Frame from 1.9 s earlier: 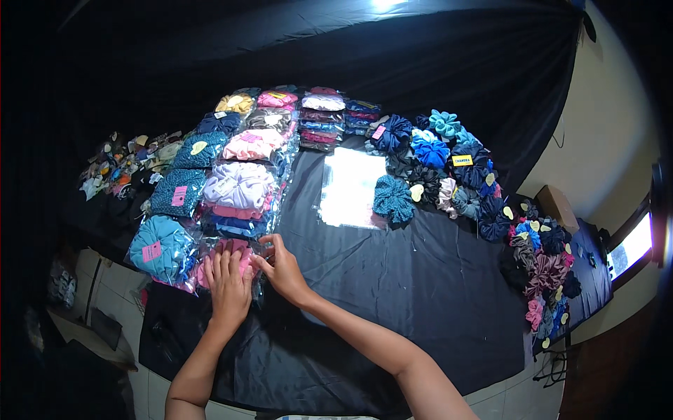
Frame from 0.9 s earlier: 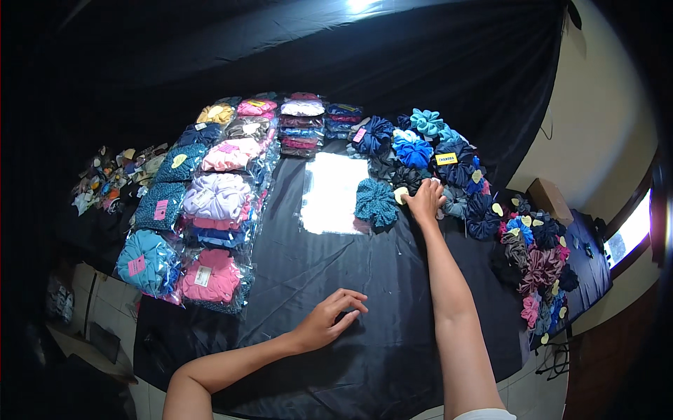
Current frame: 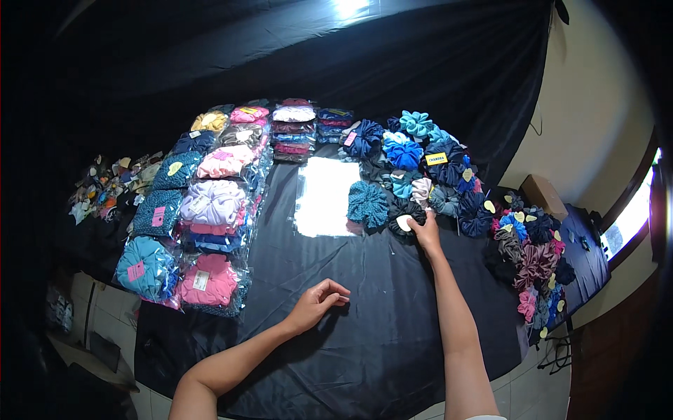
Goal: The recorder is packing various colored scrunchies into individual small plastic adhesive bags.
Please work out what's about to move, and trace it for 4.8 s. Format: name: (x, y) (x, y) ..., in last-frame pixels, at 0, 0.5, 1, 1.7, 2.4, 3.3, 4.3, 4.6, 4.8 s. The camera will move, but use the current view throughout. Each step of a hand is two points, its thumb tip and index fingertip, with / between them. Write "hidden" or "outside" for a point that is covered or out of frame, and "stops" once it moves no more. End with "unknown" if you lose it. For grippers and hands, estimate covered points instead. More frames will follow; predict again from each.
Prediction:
light teal scrunchie: (415, 124) (415, 124) (415, 124) (413, 122) (426, 133) (406, 204) stops
navy scrunchie with yellow tag: (444, 165) (444, 165) (444, 165) hidden hidden (442, 163) (354, 282) stops
left hand: (338, 293)/(346, 293) (340, 298)/(347, 297) (342, 300)/(349, 299) (341, 305)/(348, 302) (342, 307)/(349, 305) (341, 307)/(349, 304) (339, 291)/(337, 277) (336, 291)/(332, 284) (331, 292)/(328, 285)
right hand: (405, 219)/(419, 208) (405, 218)/(420, 206) (425, 200)/(433, 192) (421, 139)/(424, 124) (433, 138)/(433, 141) (446, 170)/(454, 164) (358, 291)/(368, 276) (366, 274)/(366, 265) (350, 301)/(352, 276)

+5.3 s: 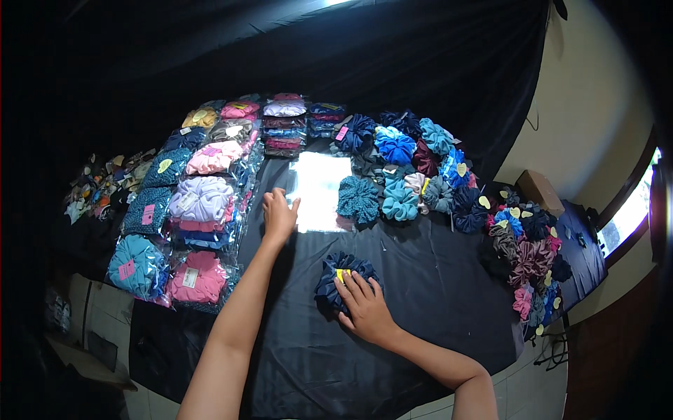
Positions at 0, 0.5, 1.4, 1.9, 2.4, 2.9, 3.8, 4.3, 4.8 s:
navy scrunchie with yellow tag: (346, 282) (352, 279) (363, 273) (404, 252) (349, 277) (339, 294) (338, 307) (344, 301) (347, 295)
clear plastic adhesive bag: (321, 193) (323, 193) (323, 250) (335, 268) (318, 260) (325, 262) (322, 262) (323, 271) (320, 268)
left hand: (299, 201)/(285, 192) (299, 193)/(292, 191) (292, 259)/(305, 246) (313, 291)/(337, 279) (336, 318)/(337, 301) (307, 305)/(316, 284) (320, 311)/(330, 292) (317, 308)/(334, 282) (321, 305)/(344, 283)

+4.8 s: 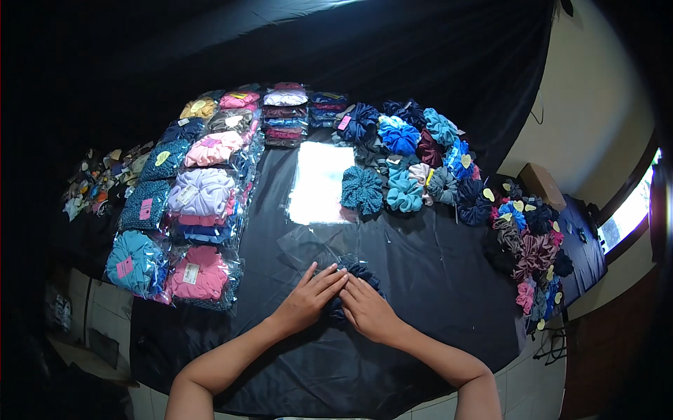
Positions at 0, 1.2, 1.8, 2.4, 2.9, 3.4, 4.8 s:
navy scrunchie with yellow tag: (349, 288) (339, 263) (332, 255) (326, 245) (322, 239) (320, 237) (324, 241)
left hand: (322, 299)/(347, 276) (314, 289)/(338, 268) (316, 291)/(341, 271) (317, 292)/(340, 270) (312, 289)/(322, 249) (314, 289)/(317, 246) (341, 241)/(346, 220)
right hand: (342, 309)/(338, 291) (332, 287)/(329, 260) (324, 283)/(323, 257) (320, 279)/(316, 252) (316, 270)/(314, 242) (313, 264)/(309, 236) (320, 289)/(329, 265)

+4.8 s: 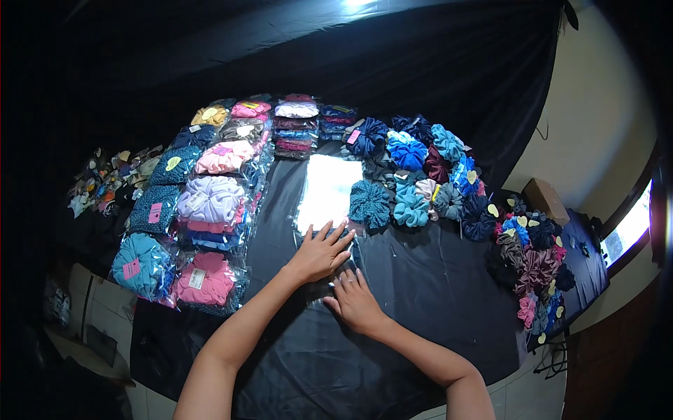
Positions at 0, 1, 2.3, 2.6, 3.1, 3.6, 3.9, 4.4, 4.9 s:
left hand: (347, 254)/(352, 233) (356, 275)/(358, 240) (353, 277)/(357, 241) (345, 279)/(340, 266) (309, 304)/(325, 292) (315, 288)/(312, 288) (314, 284)/(308, 280) (314, 284)/(316, 275) (316, 280)/(315, 267)
right hand: (324, 300)/(334, 277) (368, 271)/(373, 258) (362, 285)/(361, 281) (366, 279)/(364, 276) (367, 276)/(365, 273) (366, 273)/(365, 269) (367, 271)/(372, 261) (365, 277)/(362, 269) (367, 277)/(362, 264)

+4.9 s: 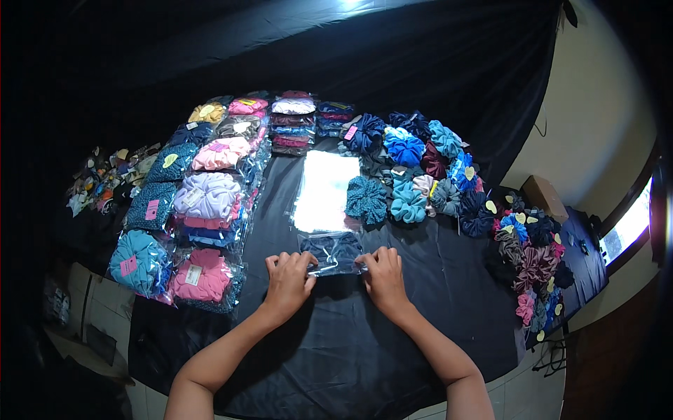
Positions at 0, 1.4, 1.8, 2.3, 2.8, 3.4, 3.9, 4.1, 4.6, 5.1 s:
navy scrunchie with yellow tag: (332, 253) (339, 284) (339, 285) (340, 287) (341, 286) (340, 286) (344, 285) (342, 286) (292, 289) (208, 262)
clear plastic adhesive bag: (332, 254) (339, 284) (339, 285) (340, 287) (341, 286) (340, 286) (342, 285) (341, 287) (292, 292) (208, 267)
left hand: (314, 277)/(313, 263) (346, 289)/(338, 259) (346, 289)/(338, 261) (344, 289)/(338, 262) (343, 289)/(338, 262) (344, 289)/(338, 262) (345, 289)/(337, 262) (348, 290)/(335, 255) (281, 285)/(259, 247) (216, 284)/(211, 263)
right hand: (366, 274)/(360, 260) (357, 268)/(359, 249) (348, 286)/(349, 261) unknown

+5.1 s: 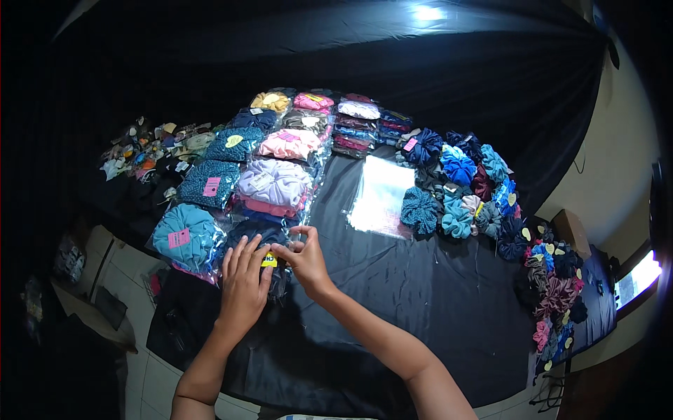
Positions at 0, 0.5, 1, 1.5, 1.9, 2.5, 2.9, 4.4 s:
grey scrunchie with yellow tag: (488, 218) (488, 218) (488, 218) (488, 218) (488, 218) (499, 213) (499, 221) (378, 284)
left hand: (268, 270)/(266, 248) (270, 272)/(265, 248) (269, 268)/(262, 245) (350, 316)/(359, 300) (381, 327)/(389, 317) (377, 326)/(387, 320) (377, 326)/(386, 321) (359, 285)/(363, 275)
right hand: (273, 244)/(290, 230) (279, 258)/(285, 240) (310, 253)/(310, 237) (424, 214)/(428, 202) (457, 225)/(461, 217) (493, 216)/(499, 217) (510, 223)/(504, 218) (378, 287)/(378, 281)

